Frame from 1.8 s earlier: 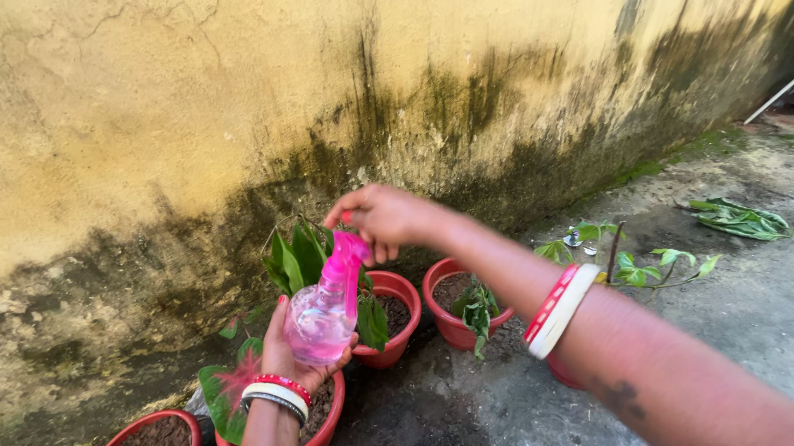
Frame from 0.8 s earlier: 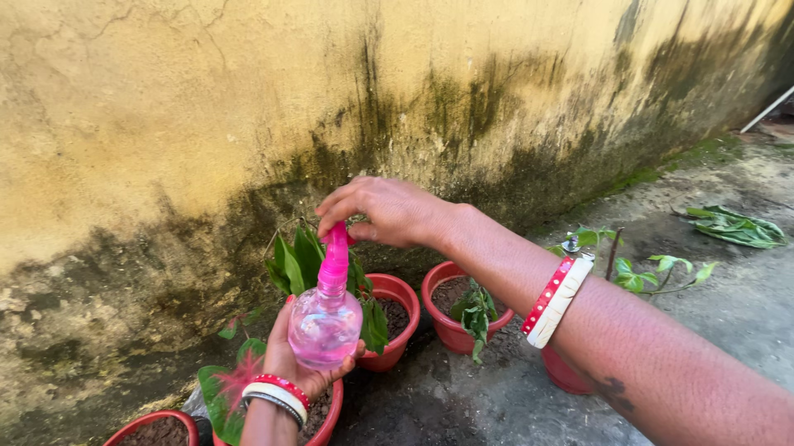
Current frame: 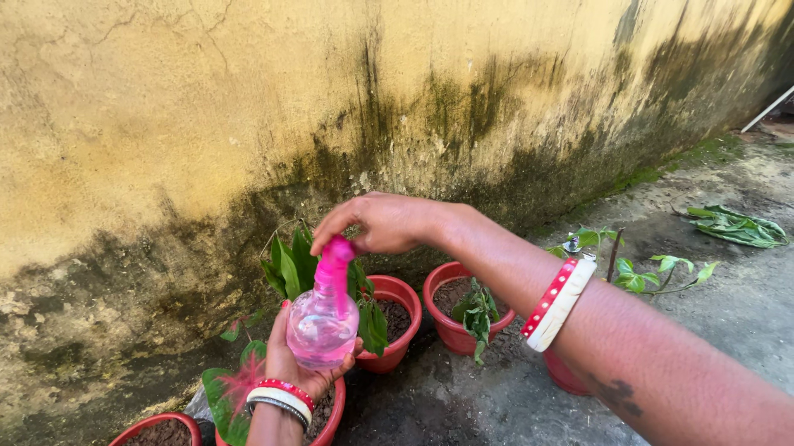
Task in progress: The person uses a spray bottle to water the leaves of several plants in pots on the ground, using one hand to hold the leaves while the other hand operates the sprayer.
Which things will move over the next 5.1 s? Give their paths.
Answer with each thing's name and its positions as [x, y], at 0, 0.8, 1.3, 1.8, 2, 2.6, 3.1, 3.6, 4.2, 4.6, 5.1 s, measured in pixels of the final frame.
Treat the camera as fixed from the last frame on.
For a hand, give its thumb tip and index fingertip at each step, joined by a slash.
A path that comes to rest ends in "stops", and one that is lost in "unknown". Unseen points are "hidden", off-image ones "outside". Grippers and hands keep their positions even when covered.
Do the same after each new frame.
pink spray bottle: [325, 315] [325, 313] [322, 312] [324, 310] [327, 313] [314, 308] [311, 312] [308, 310] [320, 307] [325, 310] [336, 308]
left hand: [286, 301]/[336, 305] [285, 299]/[340, 303] [278, 299]/[323, 301] [280, 296]/[332, 300] [284, 297]/[333, 303] [269, 297]/[325, 300] [269, 297]/[325, 302] [269, 300]/[328, 300] [281, 294]/[336, 298] [287, 291]/[347, 301] [296, 305]/[344, 302]
right hand: [344, 254]/[307, 254] [341, 255]/[316, 250] [326, 243]/[351, 259] [325, 248]/[327, 237] [321, 227]/[327, 197] [336, 245]/[363, 235] [342, 261]/[305, 227] [288, 262]/[302, 242] [310, 272]/[310, 260] [308, 272]/[301, 266] [361, 268]/[351, 260]

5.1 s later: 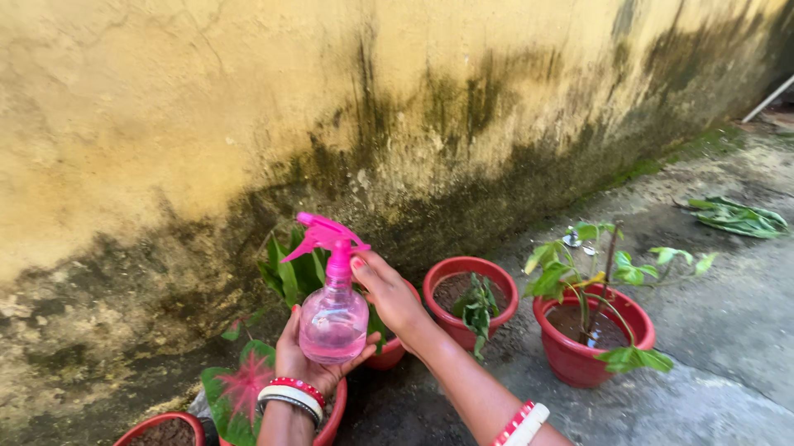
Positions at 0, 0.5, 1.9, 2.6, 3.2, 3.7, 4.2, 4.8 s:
pink spray bottle: [335, 306] [363, 338] [368, 376] [357, 368] [359, 370] [361, 364] stops
left hand: [295, 305]/[343, 300] [340, 315]/[391, 339] [280, 305]/[290, 310] [264, 291]/[259, 290] [264, 291]/[261, 296] [264, 291]/[262, 292] [267, 293]/[263, 299] [264, 290]/[270, 292]
right hand: [358, 266]/[349, 257] [340, 315]/[343, 269] [326, 344]/[331, 322] [317, 330]/[324, 313] [317, 331]/[322, 315] [317, 331]/[325, 293] [317, 332]/[329, 295] [321, 326]/[330, 294]

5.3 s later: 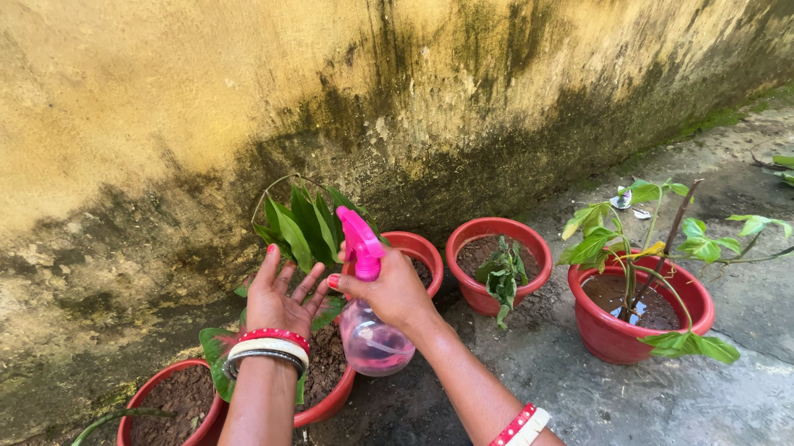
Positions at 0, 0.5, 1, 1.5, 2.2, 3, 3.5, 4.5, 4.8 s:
pink spray bottle: [372, 330] [371, 333] [378, 338] [384, 347] [383, 346] [376, 333] [370, 316] [391, 342] [392, 339]
left hand: [271, 248]/[281, 252] [272, 249]/[281, 253] [275, 247]/[283, 253] [282, 251]/[288, 258] [286, 251]/[292, 261] [287, 252]/[293, 261] [289, 250]/[297, 255] [288, 252]/[295, 256] [287, 251]/[291, 255]
right hand: [333, 282]/[344, 258] [324, 295]/[335, 280] [331, 307]/[341, 268] [330, 313]/[346, 259] [332, 316]/[341, 300] [337, 302]/[337, 263] [340, 284]/[342, 236] [351, 293]/[353, 275] [346, 309]/[351, 278]

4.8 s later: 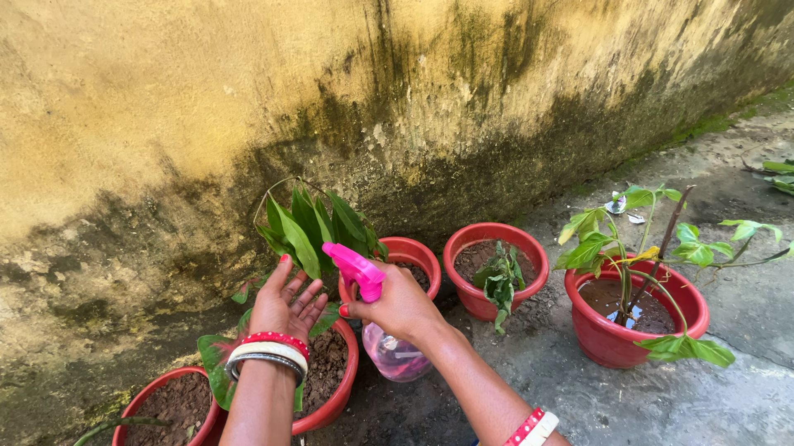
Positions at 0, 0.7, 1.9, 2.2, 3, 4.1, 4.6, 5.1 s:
pink spray bottle: [390, 344] [387, 341] [365, 324] [375, 302] [370, 278] [376, 321] [385, 329] [386, 334]
right hand: [344, 315]/[349, 284] [350, 305]/[350, 262] [349, 259]/[370, 225] [376, 257]/[416, 213] [399, 233]/[409, 227] [344, 274]/[359, 230] [345, 285]/[356, 266] [347, 292]/[353, 250]

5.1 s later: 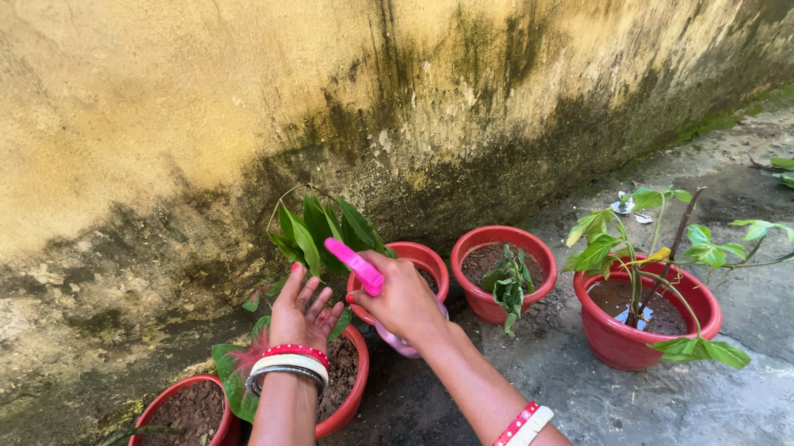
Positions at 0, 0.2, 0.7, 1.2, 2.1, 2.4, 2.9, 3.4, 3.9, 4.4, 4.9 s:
pink spray bottle: [395, 339] [426, 294] [372, 289] [369, 280] [387, 326] [383, 325] [361, 334] [329, 313] [328, 354] [326, 369] [329, 364]
left hand: [297, 267]/[302, 270] [298, 269]/[304, 269] [298, 268]/[303, 270] [292, 268]/[293, 268] [378, 302]/[370, 270] [404, 339]/[353, 253] [354, 305]/[344, 277] [323, 286]/[292, 259] [329, 317]/[333, 280] [327, 338]/[341, 319] [332, 329]/[341, 307]
right hand: [355, 299]/[360, 257] [348, 298]/[345, 268] [343, 274]/[354, 235] [344, 290]/[344, 246] [353, 256]/[356, 240] [340, 251]/[354, 254] [329, 283]/[336, 252] [347, 355]/[328, 267] [347, 319]/[346, 291] [357, 299]/[357, 284] [356, 301]/[355, 283]

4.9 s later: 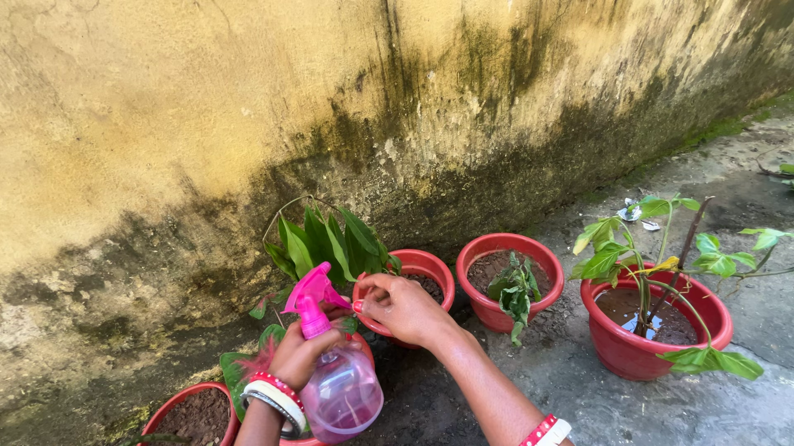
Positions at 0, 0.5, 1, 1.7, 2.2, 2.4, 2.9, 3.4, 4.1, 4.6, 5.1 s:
pink spray bottle: [334, 372] [333, 362] [335, 358] [331, 354] [331, 355] [336, 359] [338, 361] [339, 359] [342, 362] [339, 355] [341, 341]
left hand: [337, 336]/[346, 314] [333, 325]/[334, 308] [336, 321]/[336, 306] [327, 316]/[318, 299] [327, 310]/[317, 295] [336, 319]/[320, 309] [340, 322]/[325, 309] [337, 315]/[319, 300] [339, 318]/[319, 303] [329, 312]/[314, 306] [348, 297]/[323, 277]
right hand: [361, 308]/[360, 290] [359, 305]/[359, 279] [355, 307]/[358, 282] [355, 310]/[357, 289] [355, 311]/[355, 291] [351, 311]/[352, 290] [354, 312]/[353, 291] [350, 313]/[350, 292] [350, 313]/[348, 293] [345, 306]/[347, 283] [324, 362]/[310, 299]

